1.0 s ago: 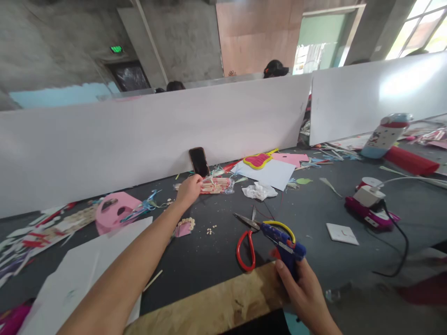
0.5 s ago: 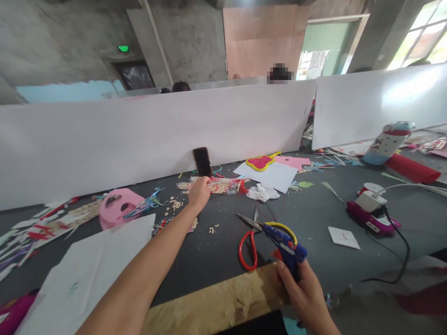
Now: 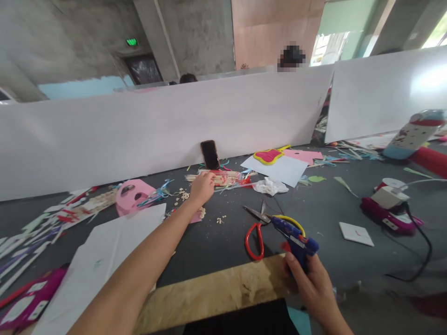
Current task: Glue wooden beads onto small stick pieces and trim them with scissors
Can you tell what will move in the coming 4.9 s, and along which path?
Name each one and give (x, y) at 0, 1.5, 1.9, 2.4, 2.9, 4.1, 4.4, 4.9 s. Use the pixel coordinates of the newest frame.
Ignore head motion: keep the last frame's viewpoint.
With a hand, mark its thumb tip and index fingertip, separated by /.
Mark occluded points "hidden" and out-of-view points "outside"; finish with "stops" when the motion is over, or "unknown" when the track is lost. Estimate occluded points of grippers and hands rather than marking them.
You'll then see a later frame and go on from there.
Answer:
blue hot glue gun: (297, 239) (261, 256) (263, 244) (263, 242) (278, 224) (249, 229) (248, 230) (257, 236)
left hand: (211, 183)/(216, 178) (218, 244)/(215, 242) (214, 253)/(213, 251) (216, 259)/(214, 258) (223, 263)/(223, 262) (246, 240)/(244, 244) (246, 248)/(243, 253) (239, 266)/(241, 259)
right hand: (288, 254)/(285, 245) (261, 272)/(251, 275) (272, 250)/(251, 252) (263, 253)/(257, 245) (282, 226)/(272, 217) (249, 251)/(258, 217) (251, 254)/(261, 219) (258, 257)/(269, 224)

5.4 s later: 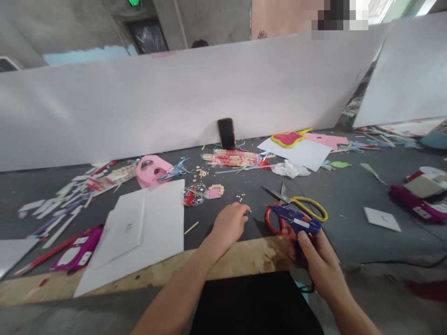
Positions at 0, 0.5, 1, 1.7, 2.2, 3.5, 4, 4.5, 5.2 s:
blue hot glue gun: (298, 221) (300, 224) (293, 234) (285, 238) (286, 238) (286, 239) (287, 238) (323, 215) (329, 210)
small wooden bead: (249, 210) (252, 209) (244, 222) (242, 226) (242, 226) (243, 227) (243, 227) (237, 230) (217, 239)
left hand: (244, 218)/(252, 213) (252, 212)/(254, 215) (243, 219)/(242, 220) (242, 223)/(241, 223) (242, 223)/(241, 223) (243, 224)/(241, 223) (244, 224)/(240, 225) (237, 226)/(235, 227) (214, 237)/(213, 236)
right hand: (298, 231)/(298, 215) (305, 233)/(298, 219) (300, 239)/(282, 237) (292, 245)/(284, 222) (292, 246)/(284, 223) (292, 246)/(285, 224) (293, 247)/(286, 224) (316, 226)/(328, 203) (258, 194)/(254, 193)

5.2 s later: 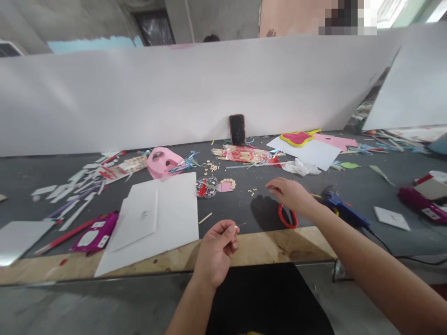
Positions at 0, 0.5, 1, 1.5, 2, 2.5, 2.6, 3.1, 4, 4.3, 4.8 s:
small wooden bead: (237, 228) (227, 230) (249, 233) (257, 237) (262, 235) hidden hidden hidden hidden hidden hidden
small wooden stick piece: hidden (254, 188) (253, 233) (258, 236) (262, 235) (253, 224) (251, 219) (254, 208) (259, 207) (264, 210) (274, 216)
left hand: (235, 226)/(233, 226) (228, 228)/(225, 228) (249, 231)/(246, 232) (260, 236)/(254, 235) (262, 237)/(258, 235) (247, 228)/(248, 221) (242, 223)/(246, 216) (249, 196)/(256, 192) (261, 211)/(265, 207) (255, 214)/(257, 211) (253, 202)/(255, 199)
right hand: (272, 189)/(267, 188) (254, 187)/(253, 185) (259, 233)/(254, 236) (266, 236)/(260, 240) (268, 235)/(265, 238) (260, 222)/(255, 226) (258, 218)/(255, 223) (266, 209)/(255, 210) (269, 205)/(263, 198) (315, 196)/(304, 189) (340, 208)/(337, 201)

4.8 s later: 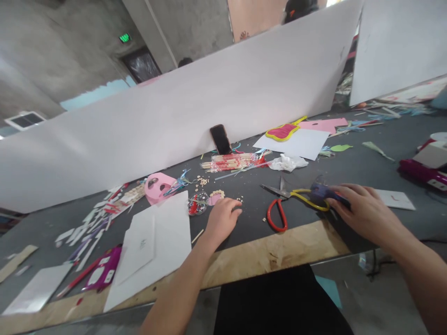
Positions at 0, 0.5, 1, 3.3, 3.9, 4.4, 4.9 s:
blue hot glue gun: (330, 195) (326, 194) (338, 186) (296, 219) (319, 203) (311, 192) (322, 199)
small wooden bead: hidden (238, 197) (241, 197) (251, 215) (232, 213) (228, 228) (227, 235)
left hand: (238, 209)/(242, 206) (236, 200)/(240, 198) (241, 199)/(242, 199) (252, 215)/(251, 215) (233, 213)/(233, 213) (228, 225)/(229, 226) (226, 233)/(228, 233)
right hand: (329, 199)/(328, 191) (327, 200)/(326, 188) (329, 195)/(326, 188) (303, 232)/(297, 231) (315, 211)/(318, 193) (309, 196)/(305, 183) (276, 206)/(270, 203)

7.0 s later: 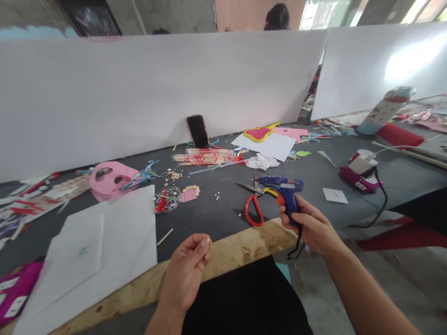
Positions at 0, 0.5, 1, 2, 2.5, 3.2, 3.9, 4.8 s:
blue hot glue gun: (285, 188) (297, 182) (291, 189) stops
small wooden stick piece: (240, 215) (240, 215) (240, 215) (223, 241) stops
small wooden bead: (209, 241) (207, 240) (209, 237) (216, 241) (221, 243) stops
left hand: (209, 238)/(208, 239) (206, 240)/(206, 241) (209, 236)/(208, 236) (216, 240)/(215, 239) (219, 243)/(221, 244) (222, 243)/(223, 244) stops
right hand: (291, 213)/(285, 200) (294, 199)/(291, 183) (255, 208)/(250, 206) (227, 242)/(227, 241) (224, 245)/(225, 245) (225, 245)/(227, 245) (228, 246)/(227, 240) (229, 243)/(228, 245)

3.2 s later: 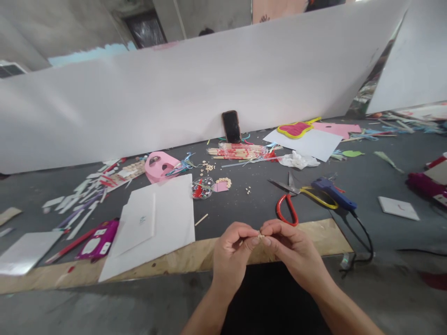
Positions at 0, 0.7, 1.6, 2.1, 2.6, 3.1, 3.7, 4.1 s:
small wooden stick piece: (261, 236) (263, 236) (262, 236) (263, 235) (253, 203) hidden hidden hidden
left hand: (258, 236)/(259, 238) (258, 236)/(260, 237) (258, 237)/(261, 240) (255, 236)/(259, 231) (230, 240)/(237, 229) (240, 235)/(246, 225) (256, 217)/(261, 219) (257, 219)/(261, 222)
right hand: (263, 238)/(263, 238) (265, 240)/(264, 234) (265, 238)/(264, 240) (267, 237)/(266, 238) (256, 202)/(257, 207) (261, 216)/(260, 213) (263, 218)/(263, 219) (291, 220)/(285, 217)

